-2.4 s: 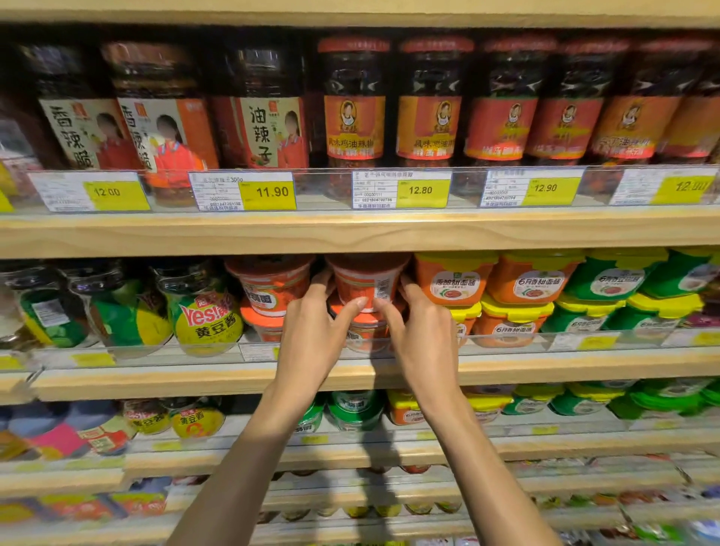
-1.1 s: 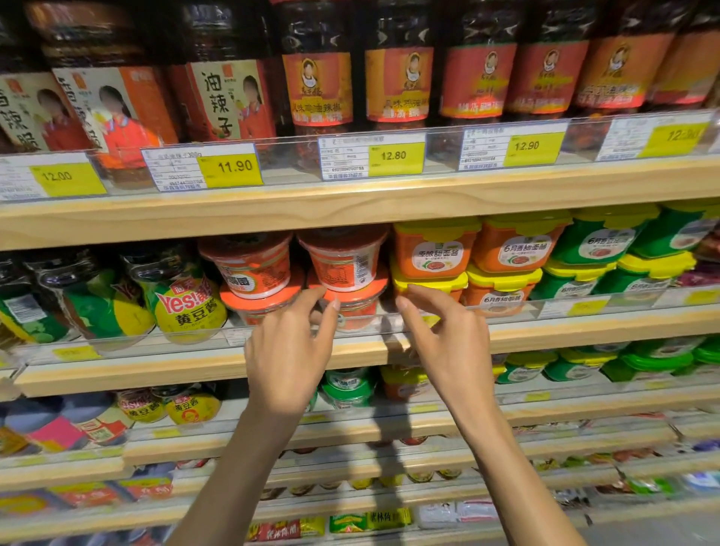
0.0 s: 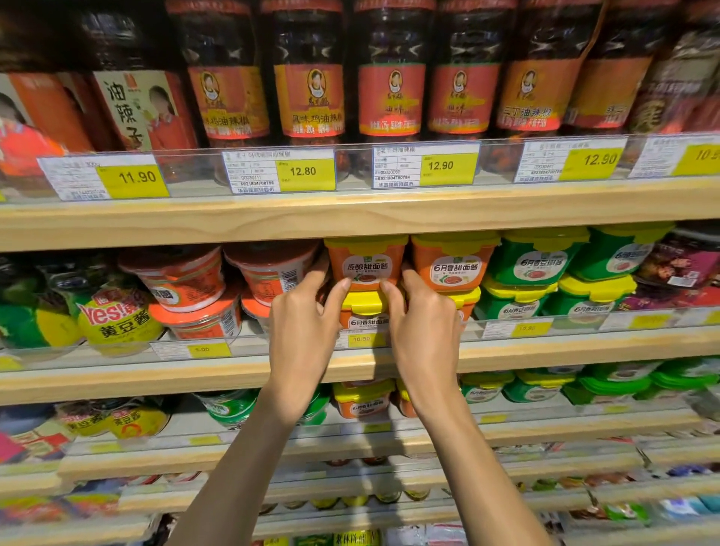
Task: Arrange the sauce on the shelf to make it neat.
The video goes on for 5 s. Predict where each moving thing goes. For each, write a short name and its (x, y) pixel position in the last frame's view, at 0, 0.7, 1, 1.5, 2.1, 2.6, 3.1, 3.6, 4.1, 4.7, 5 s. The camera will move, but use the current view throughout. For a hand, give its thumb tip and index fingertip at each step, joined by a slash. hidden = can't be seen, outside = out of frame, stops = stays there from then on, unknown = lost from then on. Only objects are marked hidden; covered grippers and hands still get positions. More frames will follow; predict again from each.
left hand: (347, 276)/(334, 299) (349, 303)/(339, 300) (351, 308)/(330, 284) (375, 308)/(372, 289) (430, 280)/(414, 278) (427, 276)/(419, 293) (435, 301)/(407, 272) (432, 301)/(407, 278) (492, 302)/(474, 275) (529, 273)/(499, 265) (528, 271)/(498, 272)
right hand: (389, 277)/(395, 287) (389, 302)/(406, 277) (389, 306)/(406, 279) (478, 303)/(486, 290) (468, 279)/(481, 264) (461, 278)/(472, 281) (471, 298)/(479, 271) (470, 295)/(478, 272) (569, 288)/(562, 284) (551, 270)/(556, 261) (549, 268)/(550, 281)

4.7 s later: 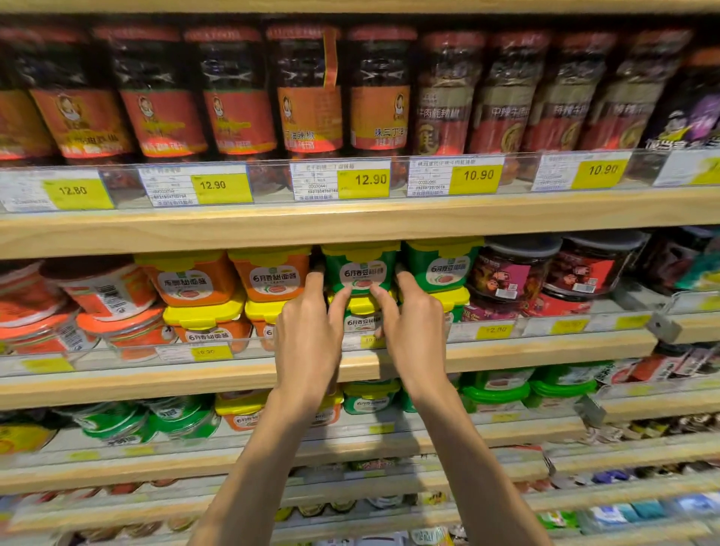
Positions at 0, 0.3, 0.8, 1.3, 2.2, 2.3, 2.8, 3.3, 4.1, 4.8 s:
left hand: (347, 286)/(326, 278) (350, 284)/(328, 285) (345, 302)/(326, 280) (344, 304)/(321, 281) (426, 293)/(401, 261) (429, 288)/(401, 260) (421, 278)/(411, 291) (419, 303)/(406, 283) (425, 302)/(399, 277) (477, 313)/(464, 291)
right hand: (375, 282)/(390, 274) (378, 280)/(384, 293) (389, 299)/(398, 278) (378, 306)/(394, 284) (461, 280)/(482, 258) (457, 280)/(480, 258) (451, 274)/(467, 270) (474, 303)/(483, 282) (458, 302)/(469, 274) (544, 295)/(540, 289)

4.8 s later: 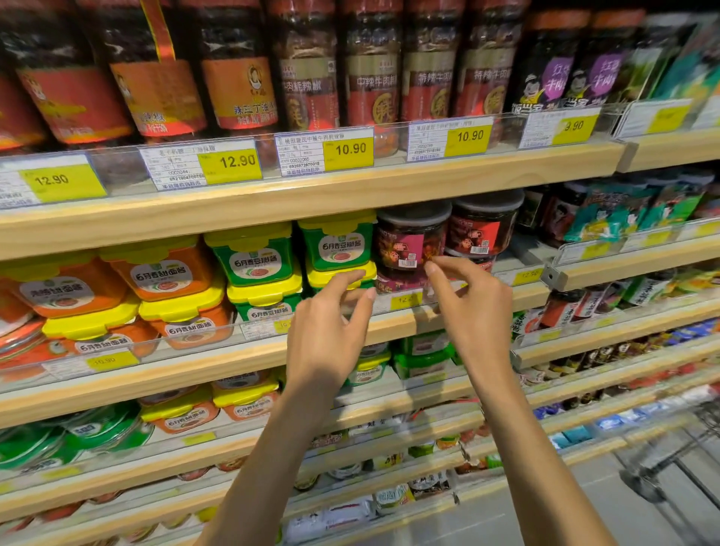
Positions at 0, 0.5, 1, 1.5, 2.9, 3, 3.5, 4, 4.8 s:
left hand: (371, 286)/(362, 265) (412, 255)/(378, 235) (408, 249)/(396, 266) (398, 266)/(383, 253) (474, 255)/(447, 232) (476, 252)/(448, 231) (485, 242)/(445, 234) (478, 239)/(446, 243) (473, 256)/(444, 254)
right hand: (434, 261)/(435, 255) (433, 254)/(448, 229) (425, 250)/(433, 248) (441, 255)/(441, 243) (518, 245)/(512, 245) (516, 244)/(514, 236) (502, 245)/(501, 226) (495, 238)/(517, 248) (500, 244)/(499, 250)

